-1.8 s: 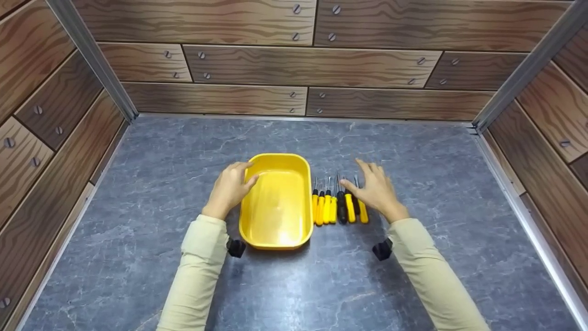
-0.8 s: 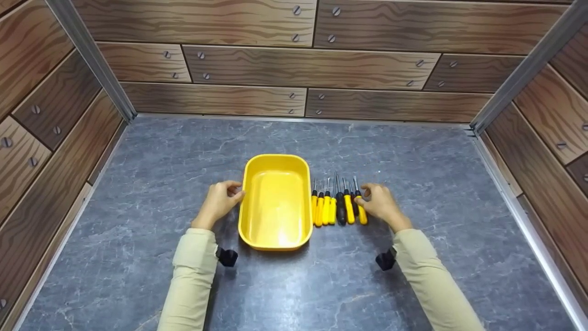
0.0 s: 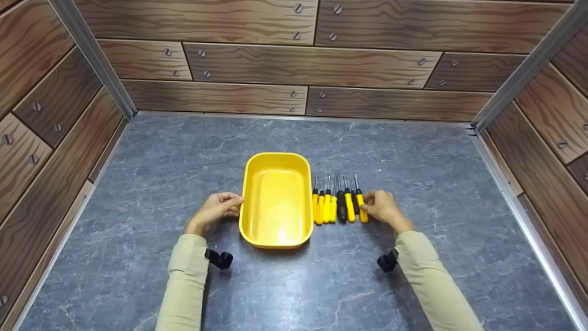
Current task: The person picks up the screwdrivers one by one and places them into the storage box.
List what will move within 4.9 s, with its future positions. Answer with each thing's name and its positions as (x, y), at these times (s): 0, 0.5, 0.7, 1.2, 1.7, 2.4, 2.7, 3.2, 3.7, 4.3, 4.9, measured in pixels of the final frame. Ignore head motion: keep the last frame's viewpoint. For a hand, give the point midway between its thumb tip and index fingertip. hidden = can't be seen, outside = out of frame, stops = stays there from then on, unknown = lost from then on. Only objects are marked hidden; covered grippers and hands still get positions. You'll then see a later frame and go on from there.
yellow-handled screwdriver: (362, 206) (362, 205) (362, 205) (363, 204) (364, 204) (365, 201) (363, 199) (355, 197) (347, 194) (338, 191) (330, 190)
right hand: (370, 207) (371, 213) (371, 213) (371, 210) (372, 211) (374, 209) (372, 207) (363, 205) (355, 203) (346, 200) (338, 201)

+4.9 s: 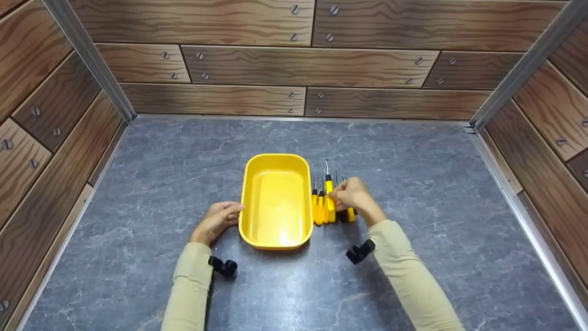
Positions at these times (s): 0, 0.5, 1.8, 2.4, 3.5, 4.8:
yellow-handled screwdriver: (329, 190) (324, 189) (308, 189) (300, 190) (283, 191) (269, 196)
right hand: (337, 201) (333, 198) (317, 199) (309, 200) (294, 201) (281, 205)

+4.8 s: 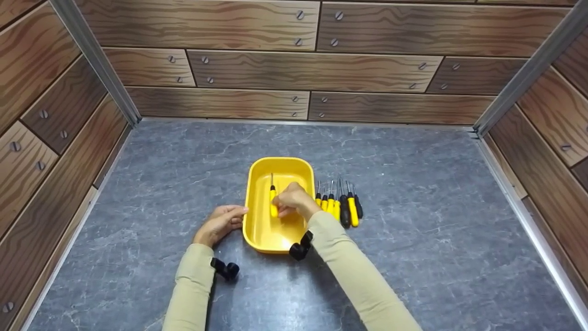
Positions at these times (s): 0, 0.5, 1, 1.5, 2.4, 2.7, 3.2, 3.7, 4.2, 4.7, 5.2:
yellow-handled screwdriver: (273, 200) (268, 202) (265, 205) (262, 206) (259, 208) (259, 209) (259, 215) stops
right hand: (284, 209) (280, 209) (279, 211) (275, 210) (272, 213) (272, 214) (276, 206) (287, 201) (310, 198) (329, 199) (345, 204)

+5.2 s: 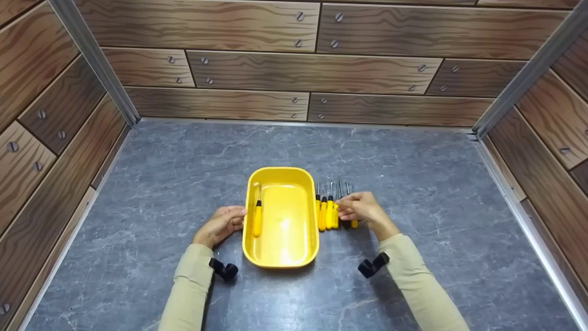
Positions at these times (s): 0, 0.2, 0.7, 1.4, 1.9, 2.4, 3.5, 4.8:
right hand: (345, 206) (349, 207) (358, 211) (369, 212) (366, 213) (365, 213) (370, 213) (369, 210)

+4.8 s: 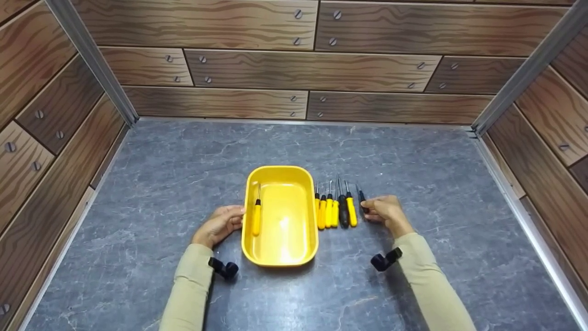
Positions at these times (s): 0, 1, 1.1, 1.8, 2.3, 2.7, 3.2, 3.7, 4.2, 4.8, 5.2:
small black screwdriver: (363, 200) (357, 199) (355, 199) (347, 196) (342, 194) (334, 193) (330, 190) (325, 189) (318, 188) (311, 186) (306, 185)
right hand: (368, 208) (362, 208) (360, 208) (353, 205) (348, 203) (342, 202) (337, 200) (332, 198) (325, 197) (318, 195) (314, 194)

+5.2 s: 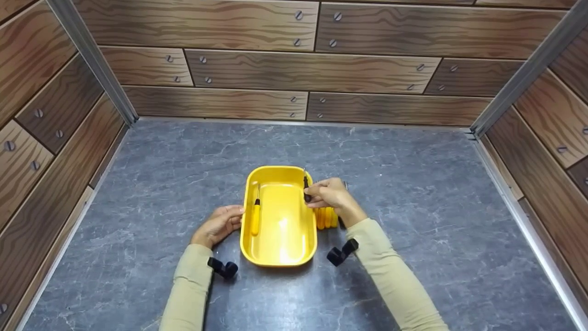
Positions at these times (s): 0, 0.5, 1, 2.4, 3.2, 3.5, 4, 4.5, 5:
small black screwdriver: (306, 186) (299, 187) (294, 188) (280, 192) (272, 196) (270, 199) (266, 201) (264, 202) (263, 206)
right hand: (314, 195) (307, 195) (302, 197) (287, 201) (280, 205) (278, 207) (275, 209) stops

